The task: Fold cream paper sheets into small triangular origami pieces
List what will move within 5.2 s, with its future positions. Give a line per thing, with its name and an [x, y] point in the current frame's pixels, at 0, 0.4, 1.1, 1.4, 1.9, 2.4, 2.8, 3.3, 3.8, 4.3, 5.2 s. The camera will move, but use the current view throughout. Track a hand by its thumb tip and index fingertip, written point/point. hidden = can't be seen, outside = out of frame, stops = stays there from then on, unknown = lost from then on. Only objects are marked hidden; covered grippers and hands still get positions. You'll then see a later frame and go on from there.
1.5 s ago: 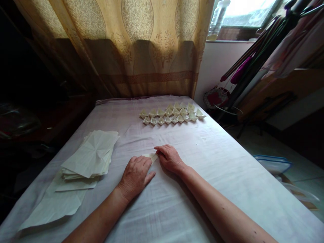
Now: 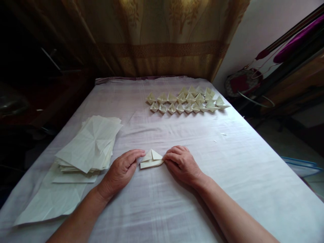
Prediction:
left hand: [134, 160]/[145, 155] [141, 165]/[147, 159] [142, 166]/[147, 158] [142, 166]/[148, 157] [140, 163]/[148, 157] [149, 163]/[153, 157] [149, 163]/[156, 158] [149, 162]/[151, 161] [146, 158]/[144, 159] [145, 157]/[145, 157] [146, 161]/[155, 157]
right hand: [166, 159]/[162, 161] [167, 158]/[163, 161] [168, 157]/[164, 160] [168, 157]/[164, 160] [168, 158]/[164, 161] [165, 164]/[160, 158] [163, 164]/[157, 160] [161, 160]/[159, 161] [162, 155]/[164, 159] [162, 154]/[165, 159] [158, 156]/[161, 156]

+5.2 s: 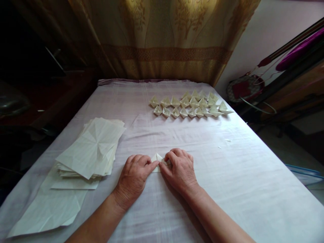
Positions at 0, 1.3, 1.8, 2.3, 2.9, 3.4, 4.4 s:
left hand: [150, 167]/[159, 162] [152, 163]/[157, 155] [146, 170]/[159, 161] [147, 169]/[156, 160] [148, 172]/[157, 164] [148, 171]/[157, 164] [130, 172]/[141, 163]
right hand: [162, 162]/[165, 162] [162, 162]/[165, 162] [163, 161]/[165, 160] [160, 162]/[155, 158] [158, 166]/[154, 154] [162, 178]/[157, 162] [171, 173]/[167, 161]

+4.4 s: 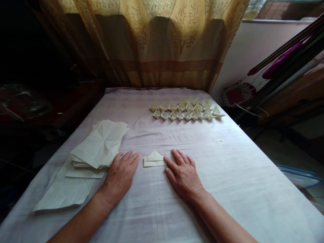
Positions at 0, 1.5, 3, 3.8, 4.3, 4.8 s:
left hand: [131, 165]/[141, 158] [155, 158]/[157, 154] [148, 170]/[148, 172] [148, 164]/[145, 168] [148, 164]/[145, 167] [150, 166]/[153, 167]
right hand: [167, 167]/[164, 157] [170, 167]/[166, 159] [165, 167]/[162, 166] [166, 161]/[169, 165] [166, 161]/[168, 161] [157, 163]/[165, 163]

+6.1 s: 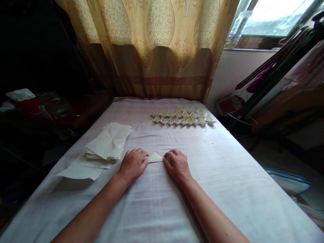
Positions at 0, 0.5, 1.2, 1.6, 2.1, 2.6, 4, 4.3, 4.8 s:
left hand: [146, 160]/[148, 158] [151, 161]/[152, 160] [150, 155]/[154, 156] [157, 166]/[161, 162] [155, 168]/[162, 163] [155, 170]/[163, 163] [140, 157]/[150, 153] [142, 156]/[150, 153] [148, 159]/[151, 159]
right hand: [165, 158]/[165, 157] [163, 160]/[162, 157] [165, 158]/[163, 159] [165, 160]/[164, 162] [165, 160]/[164, 161] [167, 160]/[165, 159] [162, 163]/[162, 164] [160, 165]/[161, 161] [159, 166]/[161, 159]

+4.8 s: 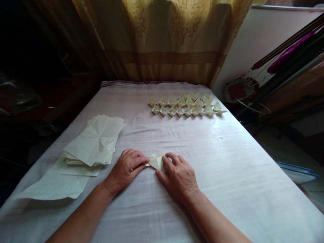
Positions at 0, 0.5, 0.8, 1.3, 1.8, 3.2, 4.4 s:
left hand: [146, 163]/[149, 161] [147, 163]/[148, 164] [147, 162]/[147, 164] [145, 161]/[145, 161] [147, 161]/[151, 161] [151, 164]/[157, 161] [146, 169]/[151, 167]

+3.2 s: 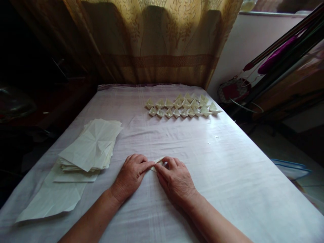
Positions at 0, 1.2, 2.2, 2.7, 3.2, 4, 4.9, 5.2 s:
left hand: [150, 167]/[156, 163] [145, 172]/[150, 170] [150, 167]/[152, 167] [152, 169]/[154, 165] [146, 160]/[150, 155] [158, 175]/[164, 167] stops
right hand: [158, 171]/[155, 165] [159, 171]/[160, 161] [159, 174]/[159, 161] [157, 171]/[158, 161] [163, 164]/[161, 161] [170, 164]/[165, 164] [171, 171]/[164, 169] [170, 176]/[162, 170]

